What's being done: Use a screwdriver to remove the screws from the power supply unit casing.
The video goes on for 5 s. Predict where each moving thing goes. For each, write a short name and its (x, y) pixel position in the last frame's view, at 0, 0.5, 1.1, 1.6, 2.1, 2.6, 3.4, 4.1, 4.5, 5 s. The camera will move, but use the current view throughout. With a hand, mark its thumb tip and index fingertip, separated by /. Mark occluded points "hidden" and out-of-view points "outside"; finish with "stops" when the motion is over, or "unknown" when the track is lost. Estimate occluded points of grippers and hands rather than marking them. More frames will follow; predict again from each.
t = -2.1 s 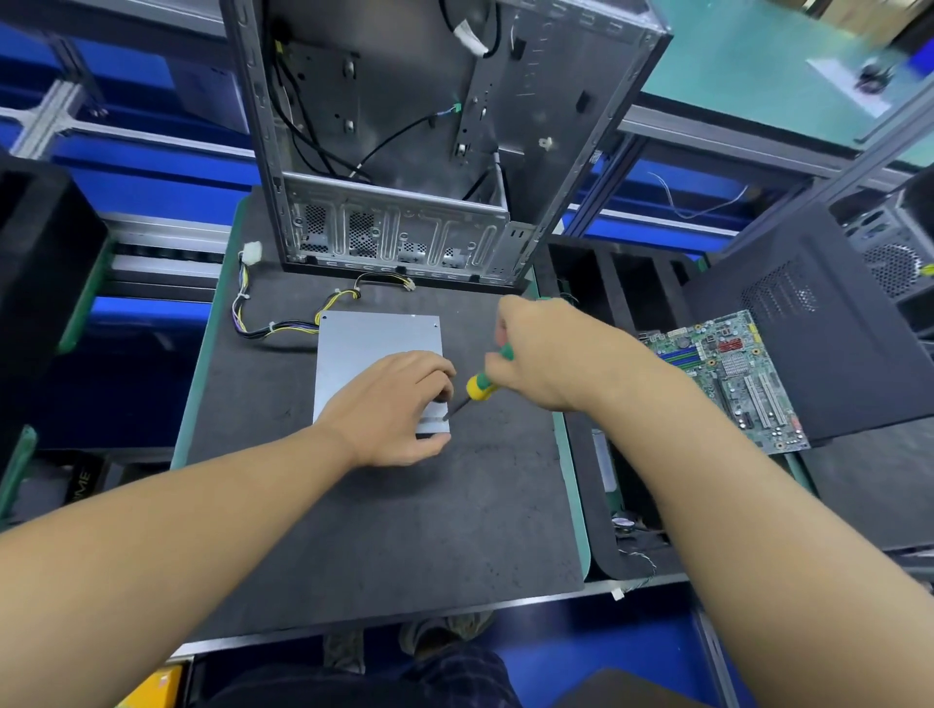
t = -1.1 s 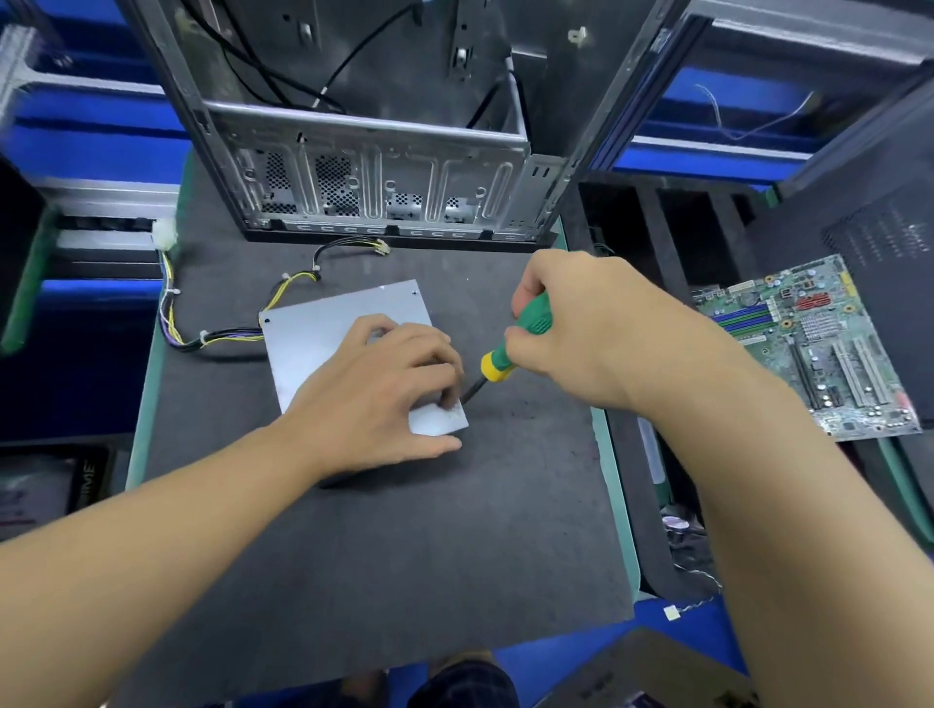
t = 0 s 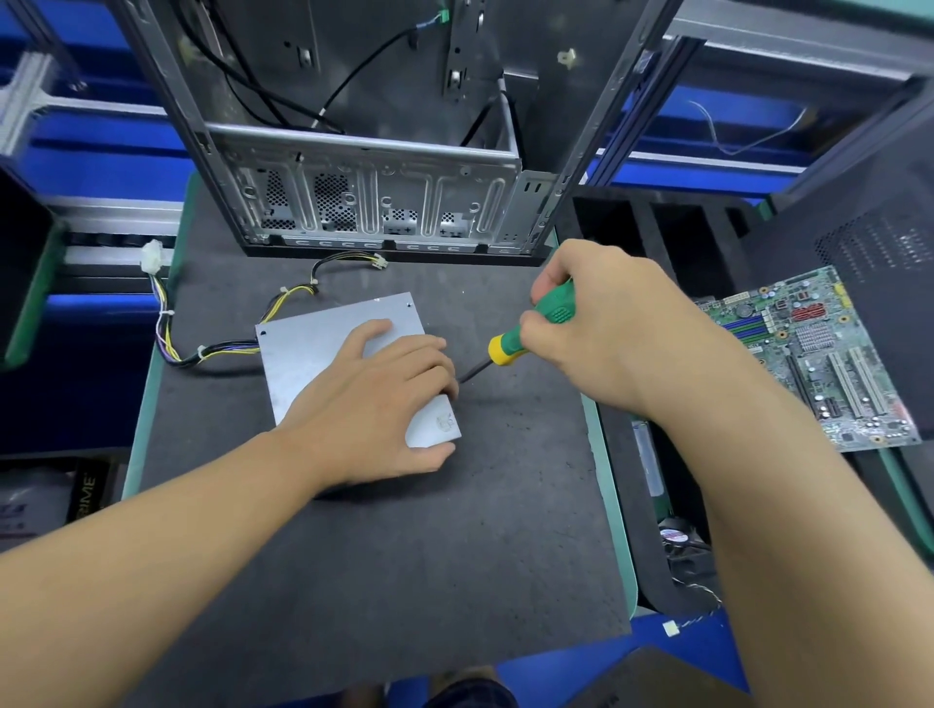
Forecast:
green and yellow screwdriver: (517, 340) (522, 320) (503, 327) (500, 354) (506, 428) (511, 423) (499, 440) (505, 476) (527, 486) (490, 458)
power supply unit with cables: (356, 384) (345, 427) (366, 440) (370, 426) stops
grey metal power supply cover: (356, 380) (345, 424) (366, 433) (370, 419) stops
left hand: (450, 443)/(444, 398) (457, 382)/(423, 371) (412, 492)/(434, 353) (451, 487)/(417, 344) (461, 465)/(462, 465) (465, 471)/(460, 464) (445, 480)/(456, 463) (418, 474)/(448, 451) (398, 427)/(425, 401) (411, 423)/(410, 382)
right hand: (517, 312)/(534, 298) (519, 285)/(548, 272) (507, 292)/(535, 276) (490, 300)/(530, 297) (497, 378)/(531, 367) (498, 371)/(534, 362) (482, 353)/(552, 361) (470, 394)/(575, 433) (569, 479)/(523, 468) (459, 466)/(466, 412)

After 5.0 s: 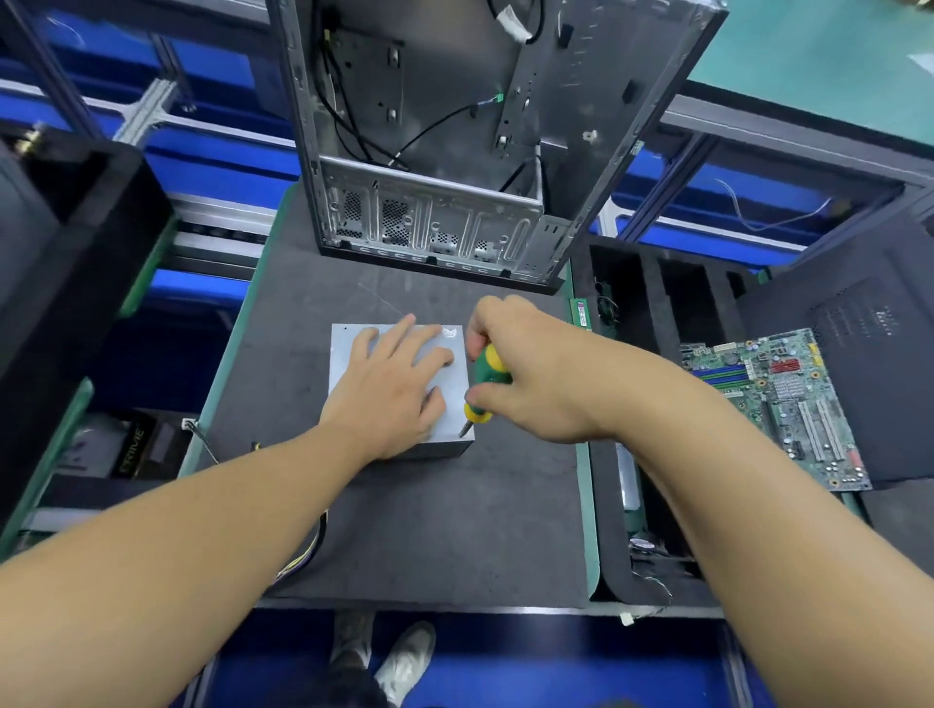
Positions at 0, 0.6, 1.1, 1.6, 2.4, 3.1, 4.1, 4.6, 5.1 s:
green and yellow screwdriver: (483, 391) (503, 395) (483, 396) (490, 394) (490, 391) (494, 383) (483, 400) (491, 397) (499, 399)
right hand: (461, 392)/(471, 359) (505, 397)/(499, 376) (456, 358)/(487, 340) (457, 331)/(498, 338) (463, 327)/(506, 331) (486, 382)/(485, 347) (469, 341)/(488, 335) (485, 338)/(510, 331) (504, 343)/(514, 332)

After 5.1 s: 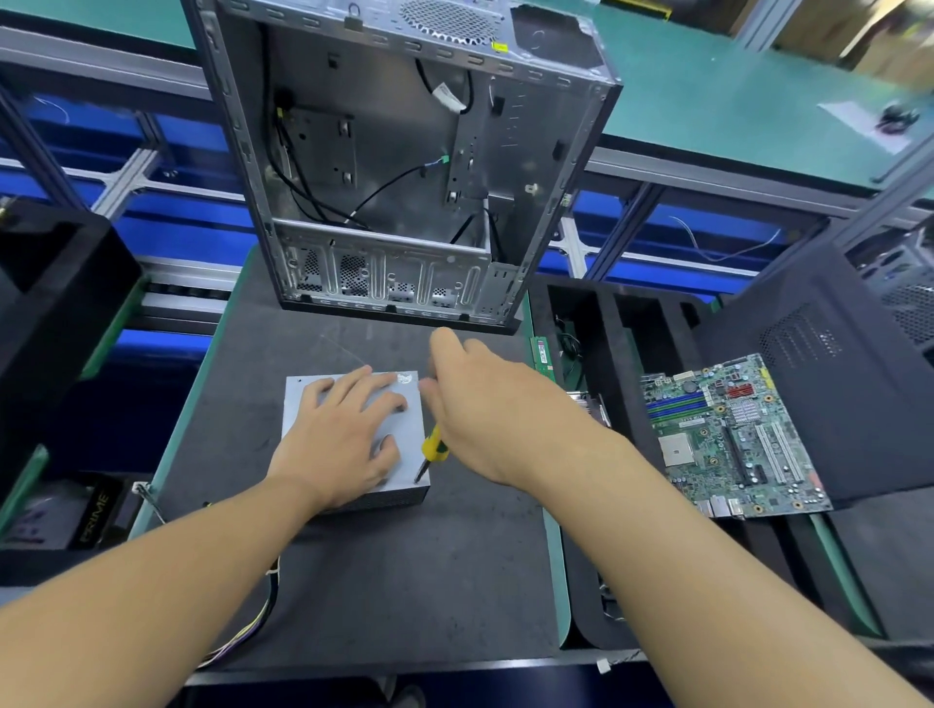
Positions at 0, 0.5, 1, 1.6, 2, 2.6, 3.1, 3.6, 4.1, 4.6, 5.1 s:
green and yellow screwdriver: (435, 445) (433, 447) (424, 435) (430, 440) (418, 437) (419, 439) (416, 440) (418, 443) (416, 438) (413, 434) (404, 441)
power supply unit with cables: (355, 439) (350, 442) (347, 442) (337, 443) (335, 444) (328, 449) (318, 451) (315, 452) (311, 442) (311, 444) (302, 437)
grey metal power supply cover: (355, 432) (350, 434) (346, 433) (336, 434) (334, 435) (327, 440) (317, 442) (314, 442) (310, 432) (310, 434) (301, 427)
left hand: (383, 441)/(392, 409) (384, 440)/(393, 413) (385, 440)/(391, 411) (383, 439)/(394, 407) (384, 441)/(391, 409) (388, 449)/(405, 427) (401, 473)/(407, 467) (411, 483)/(408, 480) stops
right hand: (438, 389)/(446, 379) (437, 399)/(433, 382) (422, 423)/(412, 392) (405, 377)/(437, 377) (387, 386)/(434, 388) (421, 402)/(410, 388) (408, 397)/(415, 390) (397, 375)/(422, 376) (405, 391)/(420, 386) (402, 423)/(406, 396) (394, 389)/(420, 384)

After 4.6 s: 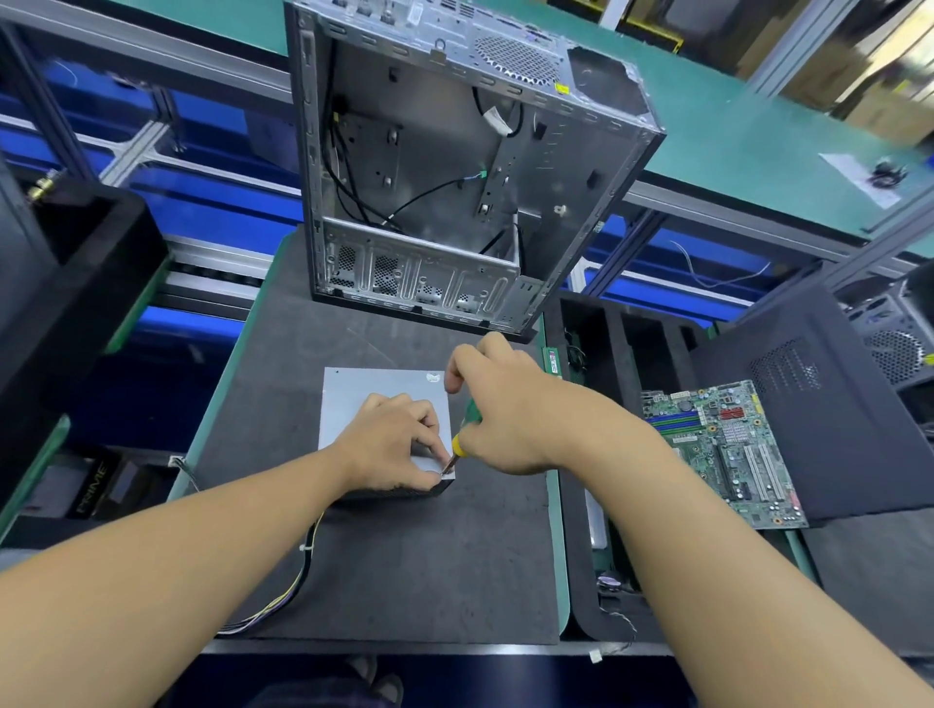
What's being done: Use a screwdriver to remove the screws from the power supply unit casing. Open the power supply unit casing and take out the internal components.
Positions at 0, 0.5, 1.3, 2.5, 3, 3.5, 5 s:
green and yellow screwdriver: (464, 431) (451, 434) (509, 424) (813, 544) (550, 442) (482, 422) hidden
power supply unit with cables: (385, 432) (373, 425) (393, 430) (459, 450) (432, 453) (407, 410) (399, 352)
grey metal power supply cover: (385, 423) (373, 416) (394, 421) (460, 444) (437, 443) (409, 397) (336, 336)
left hand: (440, 475)/(444, 473) (438, 473)/(442, 468) (456, 451)/(454, 450) (602, 493)/(615, 436) (402, 495)/(435, 380) (427, 461)/(422, 361) (356, 339)/(364, 369)
right hand: (456, 419)/(458, 395) (451, 389)/(470, 386) (512, 394)/(523, 393) (811, 501)/(808, 513) (557, 440)/(561, 453) (492, 458)/(482, 448) (426, 370)/(421, 371)

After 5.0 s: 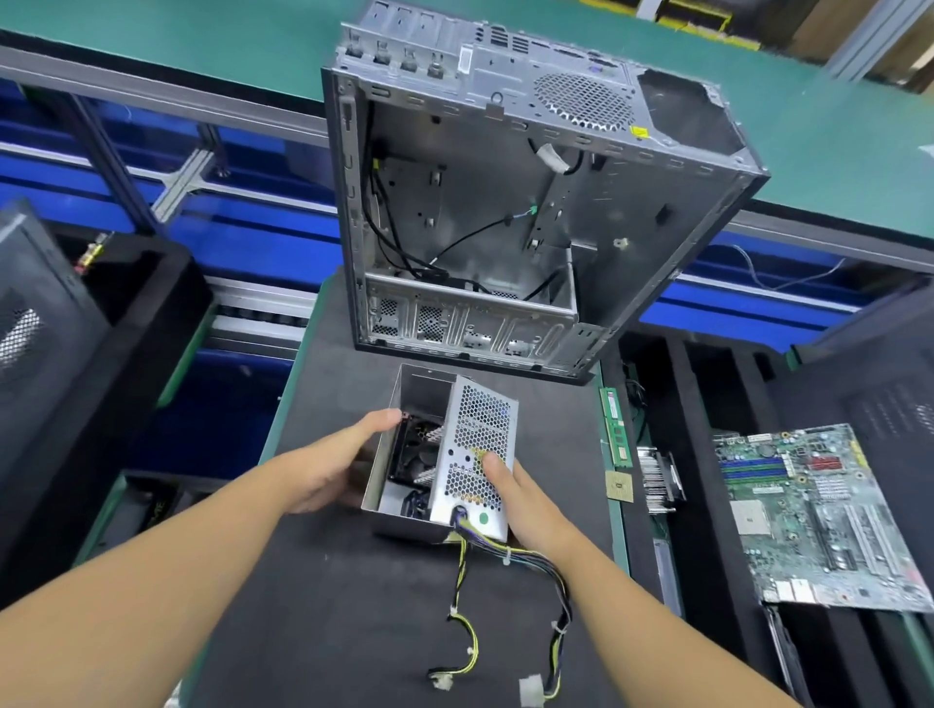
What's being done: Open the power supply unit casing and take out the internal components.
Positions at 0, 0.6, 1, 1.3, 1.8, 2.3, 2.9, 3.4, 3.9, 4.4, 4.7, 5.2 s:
power supply unit with cables: (460, 460) (453, 459) (450, 458) (445, 460) (425, 468) (380, 463) (379, 480) (377, 482) (388, 489) stops
grey metal power supply cover: (391, 460) (370, 450) (393, 457) (399, 473) (407, 447) (372, 467) (355, 468) (355, 467) (358, 380) (548, 471) (634, 457) (840, 514)
left hand: (406, 415)/(412, 433) (367, 407)/(374, 429) (412, 408)/(411, 418) (445, 429)/(409, 413) (463, 455)/(398, 392) (438, 497)/(399, 394) (432, 489)/(396, 413) (428, 503)/(402, 401) (360, 314)/(417, 388) (516, 384)/(540, 481) (495, 335)/(559, 410) (780, 468)/(699, 428)
right hand: (482, 449)/(475, 441) (480, 445)/(483, 433) (474, 441)/(476, 425) (466, 452)/(459, 435) (450, 477)/(440, 459) (464, 489)/(481, 439) (414, 517)/(423, 422) (432, 500)/(428, 410) (504, 396)/(505, 344) (610, 386)/(558, 381) (678, 407)/(624, 409) (891, 456)/(849, 442)

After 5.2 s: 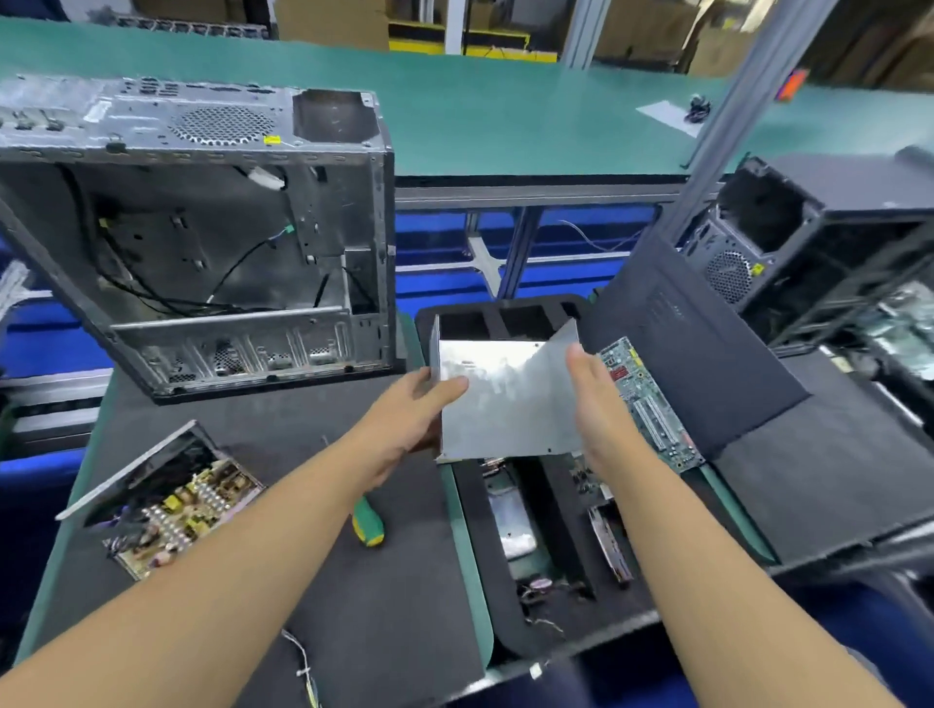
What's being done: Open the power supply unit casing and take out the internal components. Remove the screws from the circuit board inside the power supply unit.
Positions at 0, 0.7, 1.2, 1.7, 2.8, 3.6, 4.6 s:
green and yellow screwdriver: (363, 517) (363, 517) (363, 517) (363, 517) (344, 487) (332, 550) (342, 512)
power supply unit with cables: (168, 508) (168, 508) (168, 508) (168, 508) (178, 508) (195, 535) (155, 547)
grey metal power supply cover: (505, 397) (523, 491) (530, 482) (521, 479) stops
left hand: (470, 378)/(450, 371) (484, 493)/(481, 496) (504, 488)/(481, 470) (437, 463)/(444, 471) (192, 563)/(130, 451) (66, 529)/(95, 526) (87, 502)/(53, 544)
right hand: (573, 344)/(564, 344) (550, 424)/(545, 433) (567, 430)/(559, 437) (537, 424)/(548, 403) (355, 511)/(366, 491) (262, 512)/(261, 497) (328, 470)/(332, 462)

